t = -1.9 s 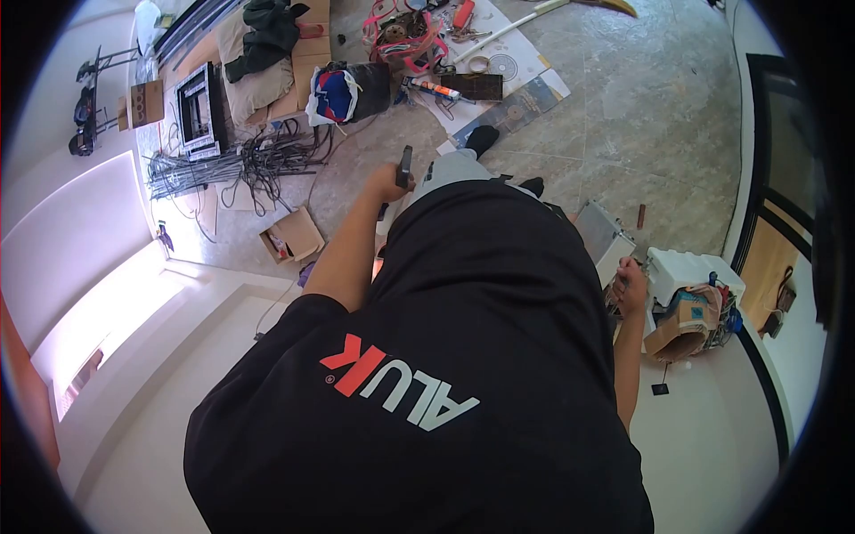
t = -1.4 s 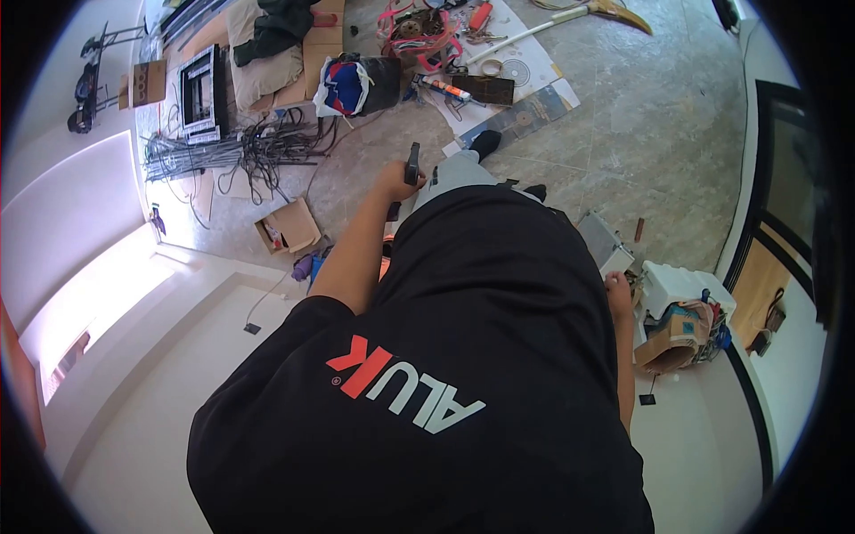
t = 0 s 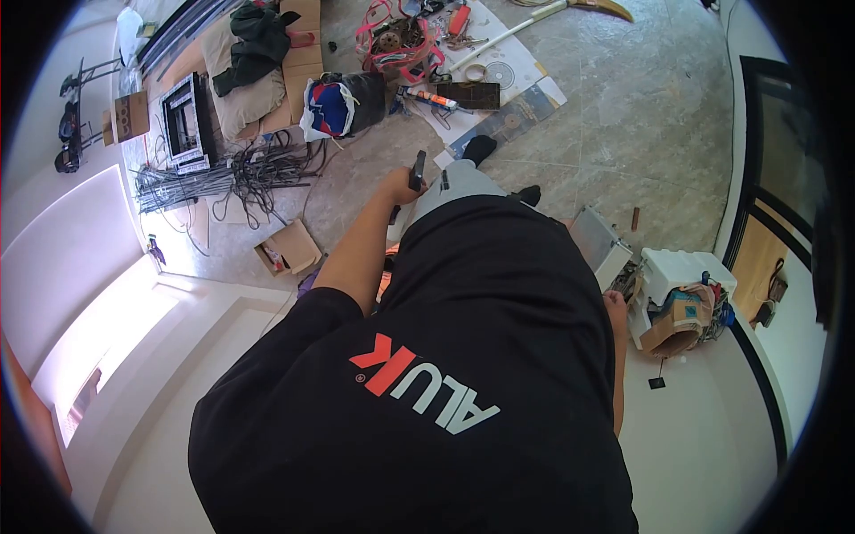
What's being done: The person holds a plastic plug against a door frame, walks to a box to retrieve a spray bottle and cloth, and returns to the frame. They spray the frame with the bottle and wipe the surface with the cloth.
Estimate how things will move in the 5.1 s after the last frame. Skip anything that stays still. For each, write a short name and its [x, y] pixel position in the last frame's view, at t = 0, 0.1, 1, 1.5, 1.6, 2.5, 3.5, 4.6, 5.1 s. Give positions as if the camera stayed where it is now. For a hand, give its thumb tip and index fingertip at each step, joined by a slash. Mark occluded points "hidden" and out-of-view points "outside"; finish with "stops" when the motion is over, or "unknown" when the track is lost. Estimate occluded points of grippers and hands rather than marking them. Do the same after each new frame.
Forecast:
spray bottle with blue and red cloth: [417, 172] [416, 167] [417, 121] [429, 110] [421, 110] [398, 117] [411, 116] [403, 120] [399, 121]
small gray plastic wall plug: hidden hidden [662, 196] [604, 117] [574, 106] [506, 107] [512, 103] [507, 102] [502, 102]
left hand: [420, 190]/[421, 186] [423, 186]/[420, 180] [434, 139]/[429, 138] [446, 110]/[435, 107] [439, 115]/[429, 112] [414, 123]/[408, 119] [419, 132]/[419, 115] [415, 135]/[413, 117] [413, 135]/[408, 117]
right hand: [602, 297]/[605, 294] [604, 292]/[607, 288] [665, 184]/[663, 187] [597, 116]/[599, 116] [569, 107]/[573, 105] [499, 109]/[504, 107] [506, 105]/[510, 103] [502, 106]/[507, 103] [497, 106]/[502, 103]

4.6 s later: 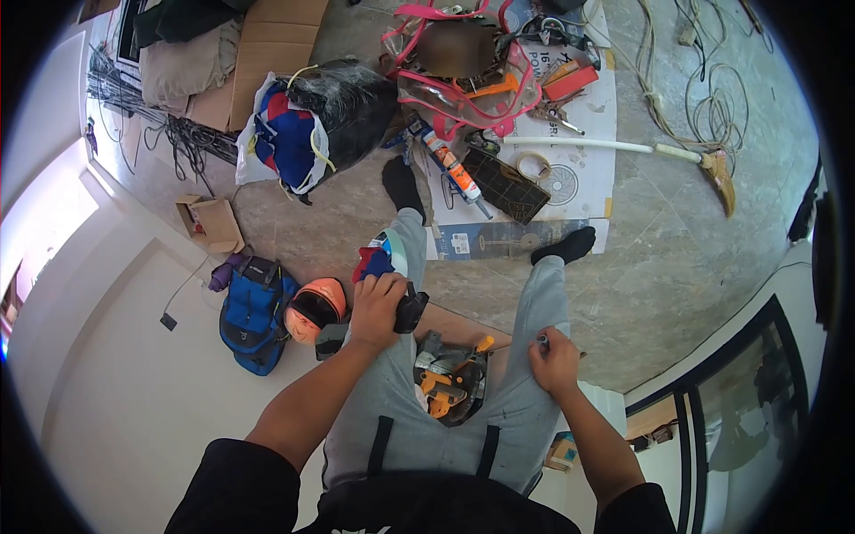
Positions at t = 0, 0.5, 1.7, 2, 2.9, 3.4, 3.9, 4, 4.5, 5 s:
spray bottle with blue and red cloth: [391, 274] [384, 271] [379, 270] [371, 269] [431, 300] [666, 424] [690, 440] [710, 435] [683, 469] [633, 495]
small gray plastic wall plug: [544, 342] [539, 338] [534, 328] hidden hidden hidden hidden hidden [483, 425] [480, 447]
left hand: [397, 316]/[409, 286] [394, 312]/[400, 281] [390, 310]/[397, 281] [385, 310]/[390, 281] [443, 314]/[431, 301] [652, 423]/[664, 414] [665, 449]/[684, 435] [687, 441]/[701, 432] [664, 469]/[676, 463] [620, 493]/[630, 489]
right hand: [534, 345]/[542, 340] [528, 342]/[538, 336] [524, 324]/[532, 320] [459, 128]/[469, 114] [594, 298]/[586, 291] [590, 438]/[581, 433] [517, 462]/[510, 455] [507, 457]/[502, 451] [483, 428]/[481, 422] [484, 449]/[480, 444]

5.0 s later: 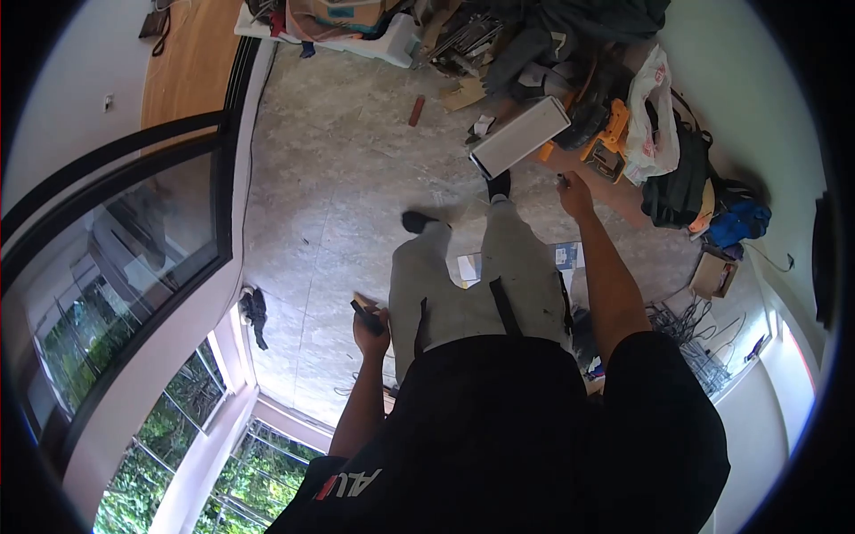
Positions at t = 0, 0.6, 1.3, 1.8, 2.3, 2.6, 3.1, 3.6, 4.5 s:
spray bottle with blue and red cloth: [367, 318] [229, 206] [442, 200] [596, 311] [637, 399] [612, 473] outside [127, 396] [154, 65]
small gray plastic wall plug: [561, 178] [461, 178] [543, 236] [541, 260] [548, 225] [550, 231] [562, 233] [550, 205] hidden
left hand: [387, 310]/[377, 313] [204, 205]/[214, 207] [114, 454]/[262, 340] outside/[621, 428] outside unknown
right hand: [557, 185]/[562, 178] [455, 183]/[460, 173] [536, 240]/[542, 236] [536, 262]/[542, 259] [544, 229]/[549, 224] [546, 234]/[551, 229] [557, 234]/[561, 230] [544, 207]/[549, 201] [391, 40]/[400, 52]

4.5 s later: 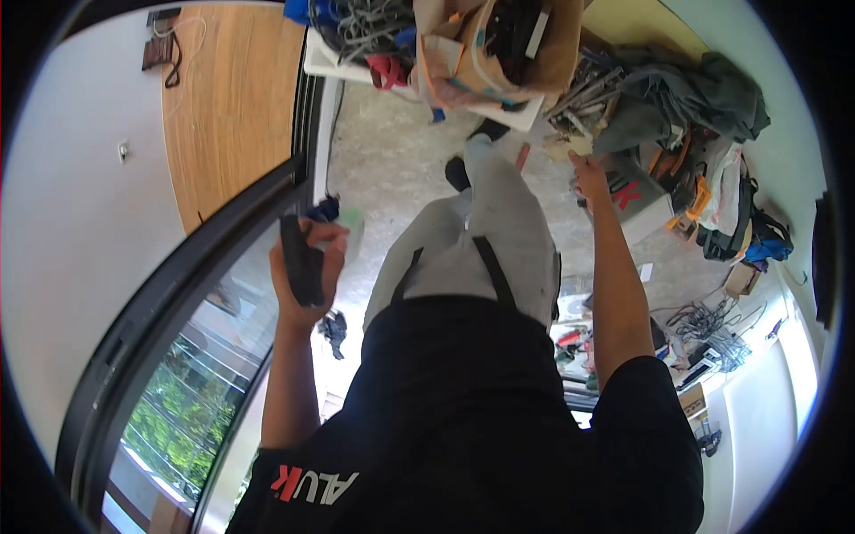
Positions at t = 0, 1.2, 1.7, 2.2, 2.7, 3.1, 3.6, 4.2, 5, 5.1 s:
spray bottle with blue and red cloth: [323, 243] [364, 52] [307, 70] [322, 69] [322, 71] [336, 67] [340, 66] [340, 74] [324, 77] [317, 77]
open cardboard box of hardware: [514, 47] [461, 51] [394, 64] [392, 75] [393, 66] stops
flat silver metal hardware piece: hidden [482, 26] [413, 38] [408, 35] [431, 38] [401, 31] [395, 34] [408, 32] stops
left hand: [343, 242]/[337, 238] [367, 66]/[357, 54] [322, 77]/[312, 81] [333, 78]/[320, 79] [331, 79]/[320, 80] [342, 75]/[329, 77] [341, 76]/[327, 75] [342, 82]/[331, 78] [332, 85]/[325, 82] [330, 85]/[322, 85]
right hand: [570, 153]/[572, 163] [516, 77]/[514, 70] [456, 76]/[463, 73] [391, 63]/[404, 59] [408, 65]/[439, 38] [384, 87]/[383, 87] [382, 89]/[385, 88] [400, 68]/[409, 69] [353, 62]/[367, 74] [335, 70]/[348, 79]

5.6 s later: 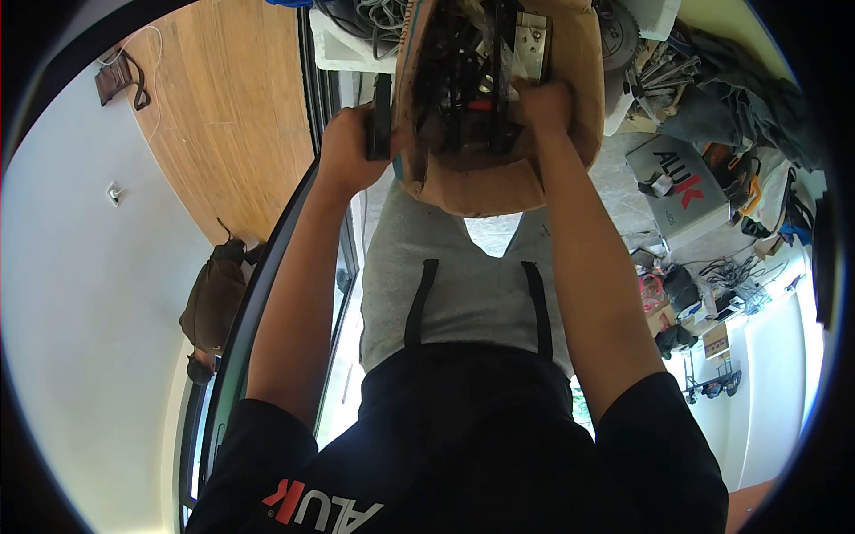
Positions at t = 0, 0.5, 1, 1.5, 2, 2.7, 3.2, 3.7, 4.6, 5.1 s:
spray bottle with blue and red cloth: [381, 120] [375, 119] [375, 117] [374, 116] [376, 116] [385, 117] [343, 102] [427, 75] [422, 513] [345, 465]
open cardboard box of hardware: [494, 96] [495, 102] [490, 99] [488, 96] [484, 94] [491, 104] [522, 84] [624, 70] [679, 108] [548, 116]
flat silver metal hardware piece: [530, 49] [426, 77] [431, 85] [423, 58] [421, 74] [423, 77] [449, 64] hidden hidden hidden
left hand: [402, 134]/[385, 128] [400, 132]/[382, 126] [401, 131]/[381, 124] [398, 133]/[381, 123] [398, 129]/[380, 126] [405, 136]/[390, 126] [373, 103]/[361, 98] [467, 75]/[445, 62] [441, 511]/[421, 498] [371, 485]/[363, 467]
right hand: [510, 82]/[538, 88] [416, 126]/[438, 123] [491, 78]/[513, 68] [418, 102]/[421, 92] [496, 166]/[495, 159] [534, 82]/[528, 70] [549, 127]/[554, 126] [607, 113]/[610, 109] [646, 186]/[644, 174] [452, 163]/[462, 161]

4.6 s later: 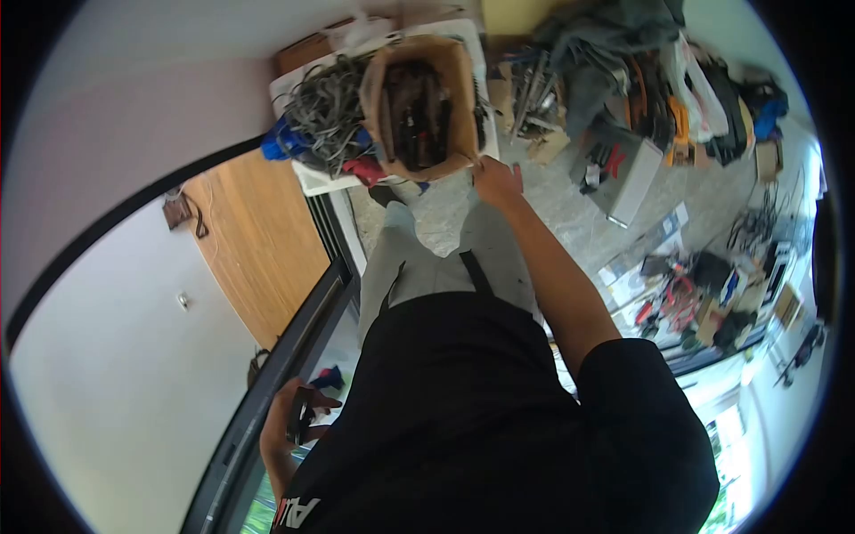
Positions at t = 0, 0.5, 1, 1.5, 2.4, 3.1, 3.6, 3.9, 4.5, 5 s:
spray bottle with blue and red cloth: [311, 405] [310, 434] [311, 437] [234, 435] [204, 459] [194, 487] stops
small gray plastic wall plug: hidden hidden [224, 274] [188, 373] [210, 463] [194, 497] stops
open cardboard box of hardware: [421, 109] [346, 164] hidden hidden hidden hidden hidden hidden hidden hidden
left hand: [333, 419]/[309, 383] [325, 450]/[319, 429] [316, 447]/[309, 429] [218, 439]/[230, 428] [205, 458]/[218, 463] [198, 487]/[206, 496] [194, 489]/[201, 497] stops
right hand: [473, 166]/[475, 162] [340, 208]/[349, 208] [219, 277]/[227, 272] [188, 375]/[193, 374] [209, 461]/[211, 465] [197, 498]/[195, 503] stops

